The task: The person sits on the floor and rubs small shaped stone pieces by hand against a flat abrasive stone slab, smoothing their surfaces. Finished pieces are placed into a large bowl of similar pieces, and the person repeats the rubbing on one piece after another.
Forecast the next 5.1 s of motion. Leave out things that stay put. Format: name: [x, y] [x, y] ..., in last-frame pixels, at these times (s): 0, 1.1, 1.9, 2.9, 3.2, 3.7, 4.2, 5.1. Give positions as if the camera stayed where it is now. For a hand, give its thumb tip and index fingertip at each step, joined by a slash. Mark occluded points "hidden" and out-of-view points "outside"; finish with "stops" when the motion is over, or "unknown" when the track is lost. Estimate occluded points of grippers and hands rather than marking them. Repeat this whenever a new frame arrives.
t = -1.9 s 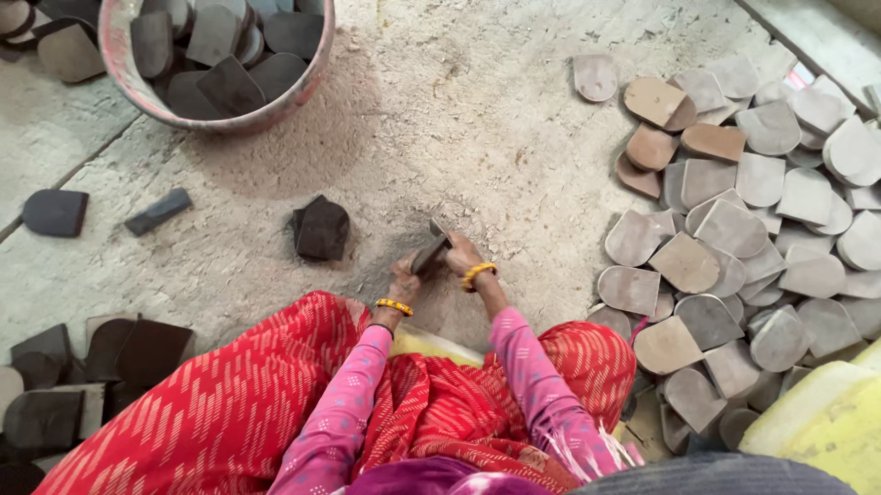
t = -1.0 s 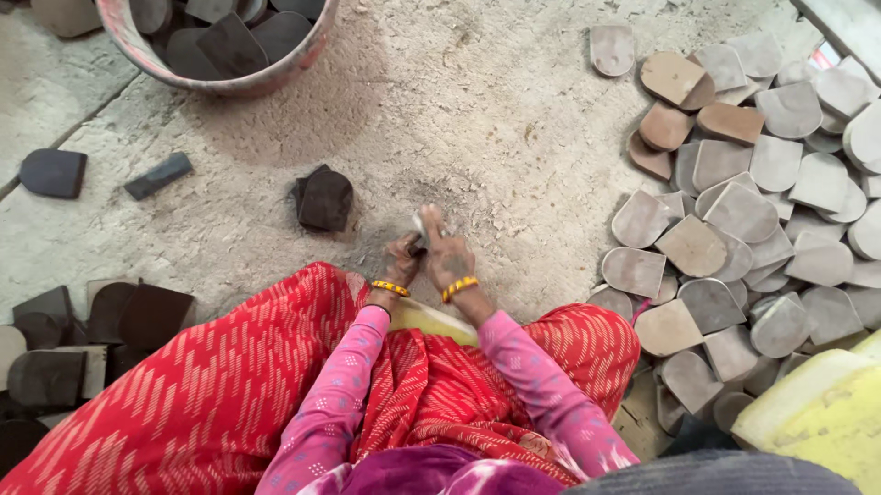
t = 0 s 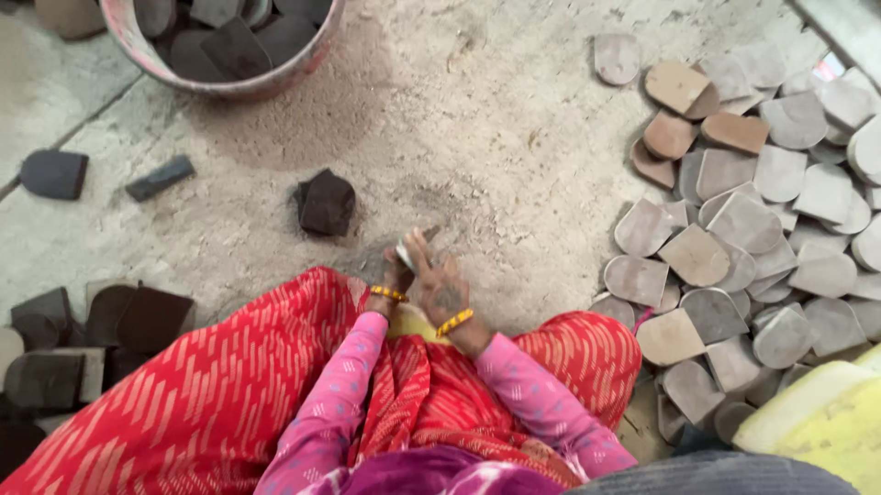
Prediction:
dark grey arch-shaped stone piece: [424, 239] [360, 169] outside stops
dark brown arch-shaped stone piece: [328, 203] [328, 203] [340, 203] [426, 218] [436, 226] stops
flat grey abrasive stone: [406, 254] [459, 213] [454, 211] [475, 201] [453, 206] [444, 200] [452, 198] [461, 204]
left hand: [424, 228]/[429, 220] [349, 139]/[327, 136] [363, 199]/[300, 184] [414, 206]/[409, 189] [430, 218]/[426, 216] [424, 209]/[426, 209] stops
right hand: [435, 260]/[415, 220] [452, 216]/[462, 187] [445, 218]/[452, 185] [470, 196]/[486, 175] [455, 218]/[451, 190] [450, 218]/[441, 187] [459, 226]/[444, 188] [457, 232]/[452, 200]

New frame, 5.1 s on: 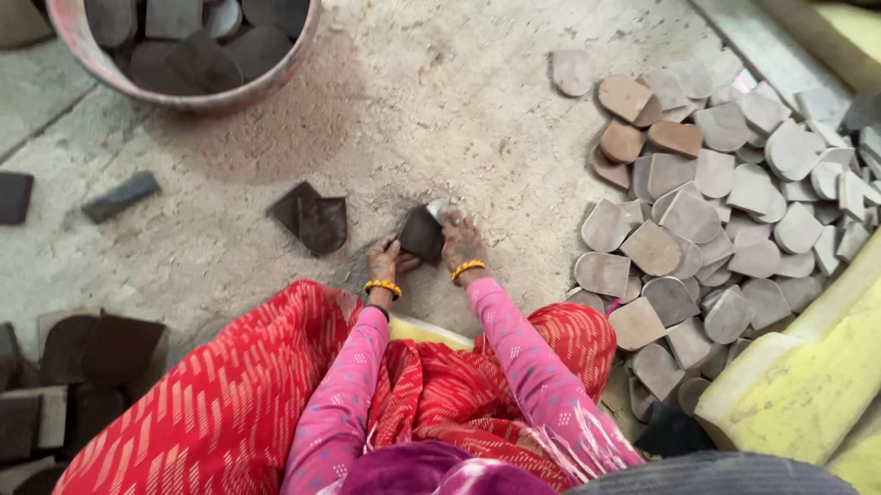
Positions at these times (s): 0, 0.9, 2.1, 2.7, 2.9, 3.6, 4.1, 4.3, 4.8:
flat grey abrasive stone: [439, 213] [433, 213] [402, 234] [418, 223] [425, 216] [433, 222] [437, 213] [422, 232] [406, 239]
left hand: [402, 222]/[404, 213] [402, 225]/[409, 214] [418, 232]/[409, 213] stops
right hand: [437, 240]/[430, 209] [435, 228]/[428, 189] [415, 246]/[402, 211] [425, 236]/[410, 205] [434, 240]/[425, 201] [440, 244]/[435, 205] [436, 233]/[431, 205] [431, 241]/[419, 205] [419, 243]/[403, 210]

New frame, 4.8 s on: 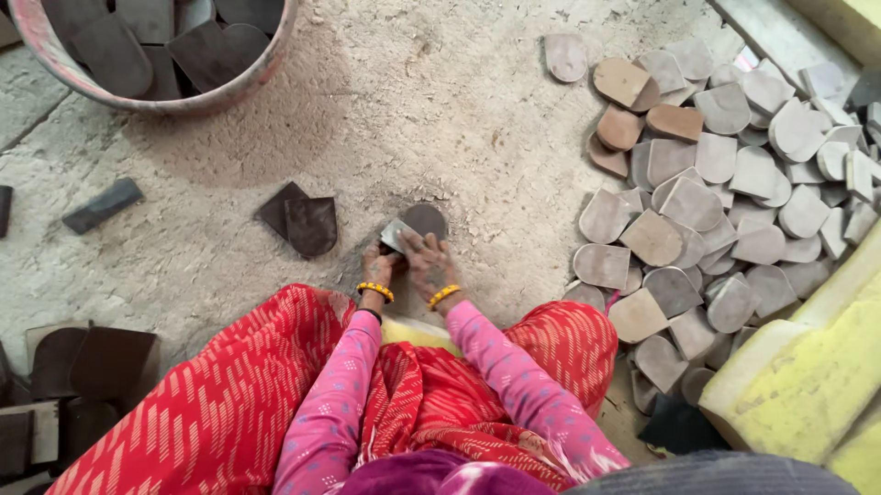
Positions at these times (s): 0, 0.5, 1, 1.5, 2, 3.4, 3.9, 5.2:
dark brown arch-shaped stone piece: [418, 227] [418, 231] [419, 231] [422, 256] [429, 270] [409, 237] [418, 230] [408, 231]
flat grey abrasive stone: [399, 237] [420, 229] [435, 221] [471, 232] [470, 228] [412, 222] [402, 227] [407, 210]
left hand: [414, 233]/[406, 217] [414, 237]/[405, 220] [416, 232]/[404, 213] [418, 245]/[394, 223] [437, 253]/[425, 247] [422, 239]/[422, 227] stops
right hand: [413, 240]/[395, 206] [435, 242]/[418, 206] [443, 239]/[434, 201] [471, 215]/[479, 213] [472, 211]/[476, 207] [426, 242]/[411, 210] [417, 244]/[403, 212] [422, 237]/[409, 205]

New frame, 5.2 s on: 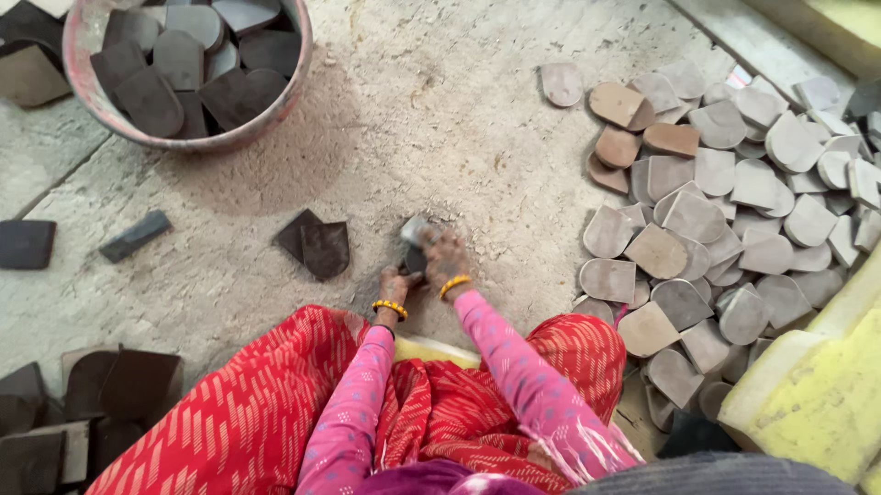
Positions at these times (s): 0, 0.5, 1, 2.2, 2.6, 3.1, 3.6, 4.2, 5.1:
flat grey abrasive stone: [416, 232] [427, 241] [430, 260] [433, 234] [436, 232] [424, 233] [413, 243] [418, 253] [458, 250]
right hand: [431, 258]/[417, 228] [438, 260]/[427, 226] [441, 271]/[432, 235] [433, 260]/[428, 222] [443, 259]/[433, 229] [436, 260]/[423, 229] [428, 259]/[412, 226] [427, 270]/[417, 232] [466, 256]/[473, 223]

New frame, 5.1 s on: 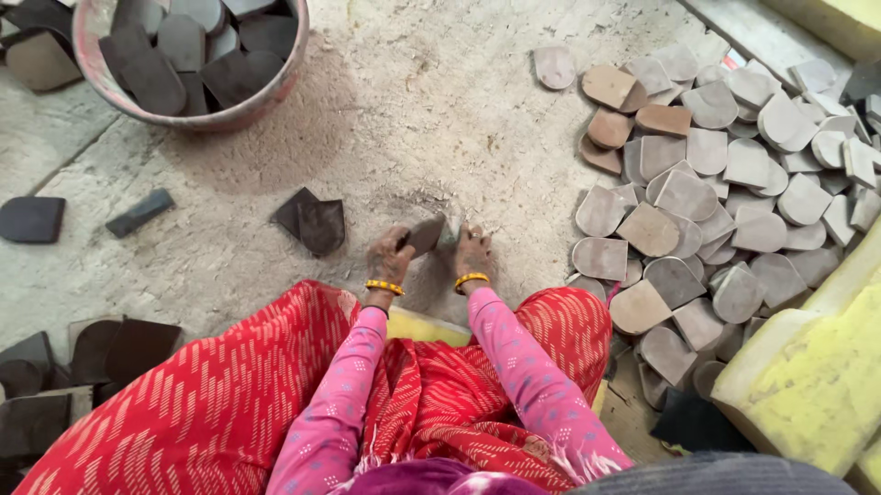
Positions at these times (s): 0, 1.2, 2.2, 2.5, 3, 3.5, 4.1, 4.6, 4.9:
dark brown arch-shaped stone piece: [425, 235] [427, 246] [426, 248] [417, 252] [424, 247] [422, 247] [420, 250] [410, 255] [422, 247]
flat grey abrasive stone: [453, 231] [439, 225] [445, 229] [424, 235] [429, 227] [429, 231] [404, 258] [412, 242] [402, 258]
left hand: [418, 237]/[413, 218] [426, 242]/[439, 220] [435, 246]/[434, 224] [417, 246]/[420, 238] [433, 243]/[436, 231] [427, 237]/[429, 228] [426, 245]/[428, 245] [426, 244]/[428, 234] [424, 246]/[430, 232]
right hand: [461, 236]/[467, 204] [445, 241]/[442, 209] [440, 239]/[431, 217] [415, 241]/[414, 207] [428, 238]/[426, 233] [435, 248]/[431, 226] [424, 257]/[416, 223] stops

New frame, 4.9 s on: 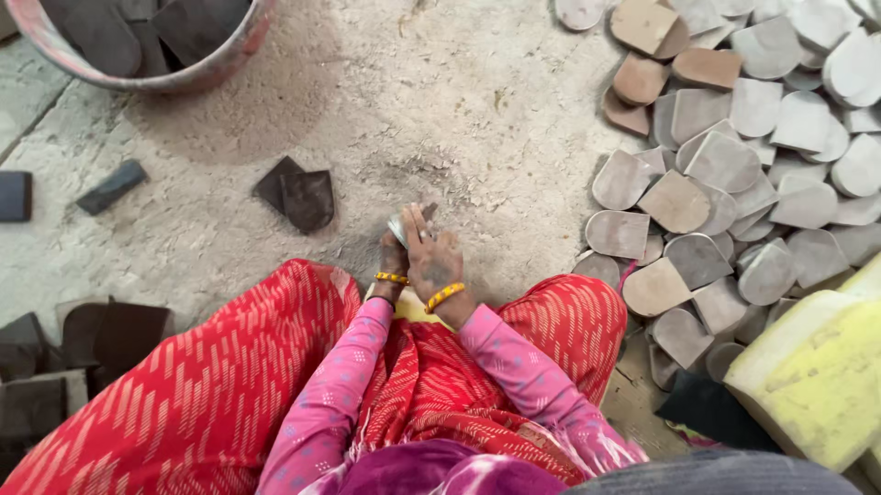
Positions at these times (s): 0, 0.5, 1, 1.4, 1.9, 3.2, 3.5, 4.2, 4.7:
dark brown arch-shaped stone piece: [420, 219] [417, 218] [417, 212] [399, 226] [404, 226] [402, 229] stops
flat grey abrasive stone: [399, 230] [401, 224] [437, 203] [400, 212] [412, 203] [414, 204] [403, 210] [415, 216] [400, 219]
left hand: [423, 218]/[429, 202] [422, 213]/[427, 205] [431, 205]/[432, 174] [408, 207]/[405, 205] [401, 222]/[414, 196] [388, 209]/[417, 191] [396, 211]/[411, 194] [416, 235]/[411, 205] [406, 232]/[408, 213]
right hand: [426, 235]/[417, 194] [423, 229]/[414, 187] [440, 209]/[431, 166] [415, 232]/[406, 191] [420, 220]/[407, 182] [417, 227]/[409, 187] [418, 233]/[410, 194] [426, 228]/[411, 193] [414, 238]/[413, 194]

